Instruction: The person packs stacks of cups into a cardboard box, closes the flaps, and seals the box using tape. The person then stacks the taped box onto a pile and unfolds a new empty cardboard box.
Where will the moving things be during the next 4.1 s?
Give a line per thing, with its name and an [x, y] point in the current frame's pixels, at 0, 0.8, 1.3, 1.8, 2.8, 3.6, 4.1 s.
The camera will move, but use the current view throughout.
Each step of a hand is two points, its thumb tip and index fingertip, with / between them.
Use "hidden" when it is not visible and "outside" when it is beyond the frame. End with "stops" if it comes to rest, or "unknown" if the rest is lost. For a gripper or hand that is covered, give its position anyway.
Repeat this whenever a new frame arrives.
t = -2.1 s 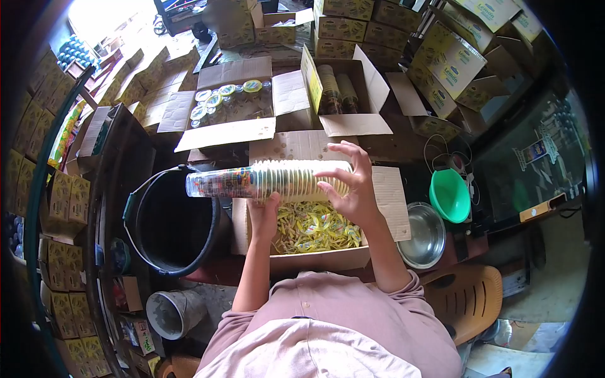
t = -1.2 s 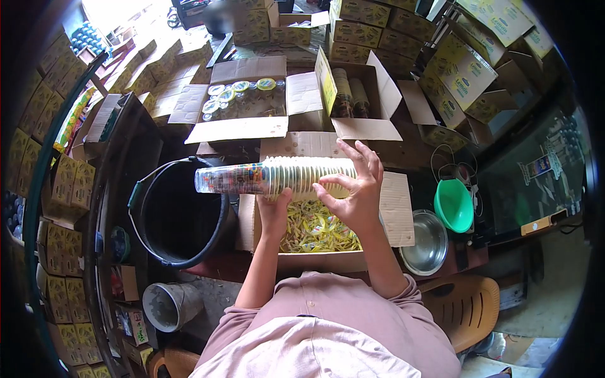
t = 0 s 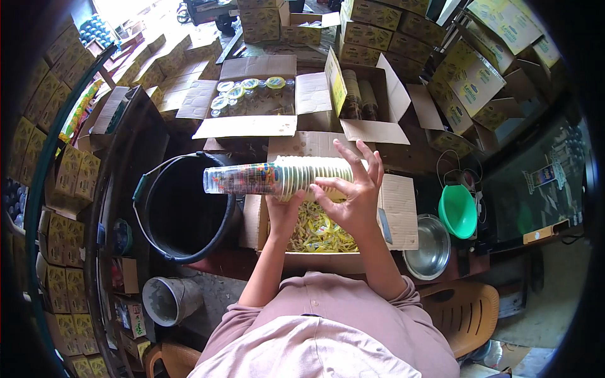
stack of yellow-rimmed plastic cups: [279, 177] [276, 177] [277, 177] [279, 178] [349, 192] [370, 92] [367, 93]
left hand: [300, 191]/[288, 173] [303, 191]/[291, 173] [305, 190]/[293, 173] [306, 191]/[290, 173] [344, 204]/[368, 191] [281, 171]/[273, 149] [294, 174]/[288, 155]
right hand: [319, 189]/[321, 184] [316, 189]/[310, 183] [309, 187]/[309, 184] [301, 186]/[302, 176] [363, 231]/[358, 208] [367, 105]/[380, 102] [364, 119]/[379, 104]

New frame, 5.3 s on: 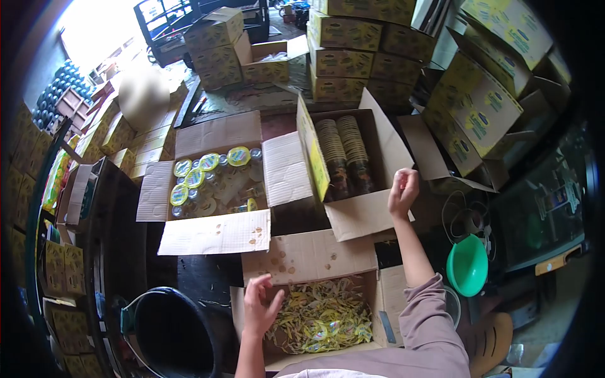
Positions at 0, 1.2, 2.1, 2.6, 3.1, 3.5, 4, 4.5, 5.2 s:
left hand: [282, 293]/[269, 278] [277, 364]/[264, 360] outside outside outside [112, 351]/[106, 342] [106, 274]/[105, 264] [118, 199]/[120, 191] [154, 123]/[159, 116]
right hand: [396, 173]/[399, 174] [428, 323]/[415, 322] outside outside unknown

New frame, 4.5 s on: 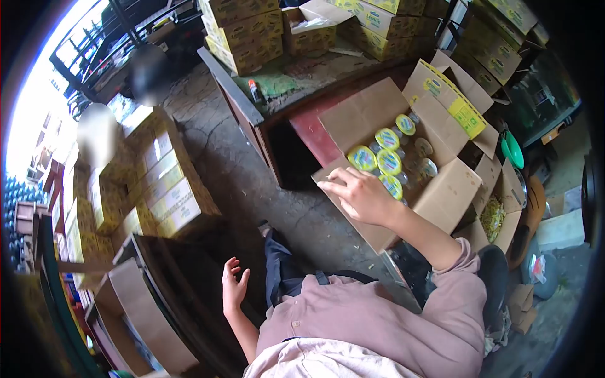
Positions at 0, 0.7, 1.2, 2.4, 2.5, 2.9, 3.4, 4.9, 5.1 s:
stack of yellow-rimmed plastic cups: [466, 103] [466, 103] [466, 103] [466, 103] [466, 103] [466, 103] [466, 103] [306, 79] [306, 77]
stack of yellow-rimmed plastic cups: [461, 109] [461, 109] [461, 109] [461, 109] [461, 109] [461, 109] [461, 109] [319, 98] [321, 95]
yellow lemon-print cardboard box: [452, 99] [452, 99] [452, 99] [446, 87] [447, 86] [413, 59] [364, 47] [292, 39] [292, 39]
left hand: [249, 271]/[236, 259] [222, 130]/[220, 119] [225, 96]/[226, 87] [292, 77]/[296, 70] [304, 74]/[307, 69] [360, 44]/[358, 52] [314, 36]/[316, 52] [273, 72]/[277, 49] [281, 68]/[282, 48]
right hand: [338, 198]/[326, 186] [312, 145]/[343, 110] [327, 63]/[354, 56] [424, 74]/[438, 90] [428, 75]/[442, 88] [426, 66]/[426, 72] [356, 64]/[356, 70] [316, 77]/[307, 64] [318, 80]/[306, 63]

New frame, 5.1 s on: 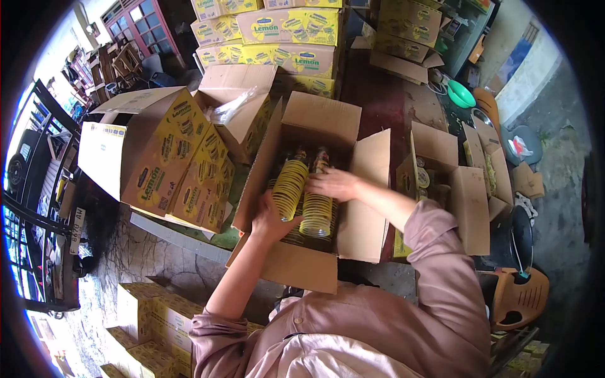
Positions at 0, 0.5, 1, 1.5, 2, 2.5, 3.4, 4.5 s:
stack of yellow-rimmed plastic cups: [290, 184] [285, 187] [288, 159] [289, 153] [290, 180] [291, 178] stops
stack of yellow-rimmed plastic cups: [319, 194] [328, 151] [320, 185] stops
left hand: [296, 220]/[271, 191] [285, 209]/[251, 190] [288, 168]/[267, 142] [305, 167]/[271, 128] [267, 173]/[242, 153] [292, 205]/[287, 188] [234, 208]/[255, 188] [262, 210]/[241, 177]
right hand: [332, 197]/[309, 188] [322, 145]/[333, 144] [327, 210]/[323, 160] [289, 171]/[289, 135] [287, 150]/[306, 158] [368, 189]/[369, 177] [377, 196]/[378, 185] [347, 186]/[351, 156]

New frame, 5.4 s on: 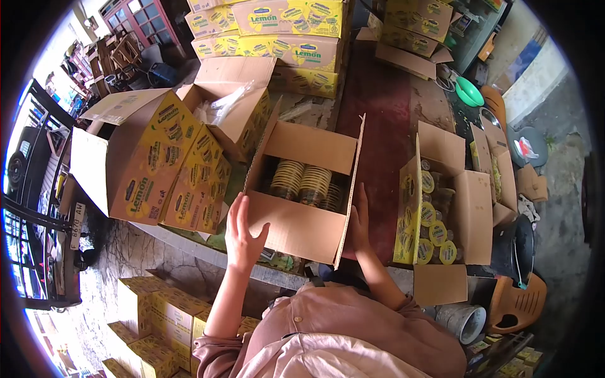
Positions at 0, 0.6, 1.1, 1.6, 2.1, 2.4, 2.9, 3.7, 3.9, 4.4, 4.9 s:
yellow lemon-print cardboard box: [302, 189] [299, 190] [302, 189] [302, 183] [327, 189] stops
left hand: [266, 225]/[249, 197] [295, 242]/[295, 224] [299, 257]/[282, 231] [305, 239]/[290, 214] [376, 242]/[363, 210] [492, 291]/[510, 276] [534, 290]/[545, 279] [556, 242]/[556, 237] [554, 229]/[555, 228] [548, 194]/[551, 195] [532, 175]/[536, 174]
right hand: [351, 207]/[360, 186] [315, 214]/[324, 189] [309, 213]/[316, 191] [322, 225]/[334, 196] [458, 321]/[470, 314] [492, 356]/[501, 357] [522, 323]/[530, 320] [532, 266]/[534, 259] [539, 225]/[540, 216] [529, 171]/[530, 169] [487, 93]/[486, 88]

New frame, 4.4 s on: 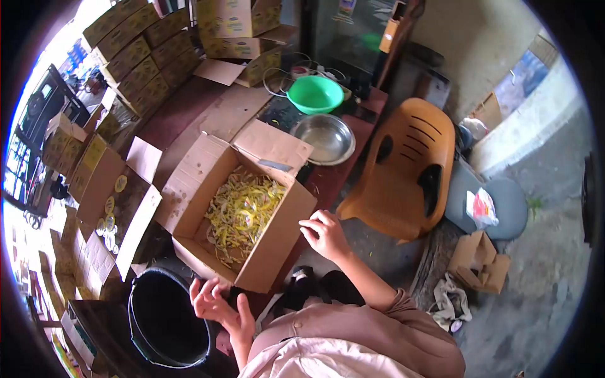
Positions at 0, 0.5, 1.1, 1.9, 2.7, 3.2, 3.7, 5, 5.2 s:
roll of packing tape: [301, 72] [301, 72] [299, 73] [260, 123] [258, 332] outside outside [64, 276] [57, 252]
small knife: hidden hidden [289, 85] [289, 85] [258, 94] [182, 254] [113, 302] [70, 246] [79, 226]
left hand: [239, 292]/[201, 291] [222, 225]/[200, 222] [268, 149]/[251, 140] [271, 122]/[261, 120] [290, 337]/[271, 340] outside outside [64, 282]/[62, 279] [57, 258]/[56, 255]
right hand: [305, 229]/[304, 224] [326, 88]/[324, 80] [301, 73]/[301, 76] [303, 75]/[296, 71] [261, 97]/[262, 97] [199, 270]/[199, 270] [126, 316]/[125, 315] [69, 253]/[70, 254] [76, 229]/[77, 230]

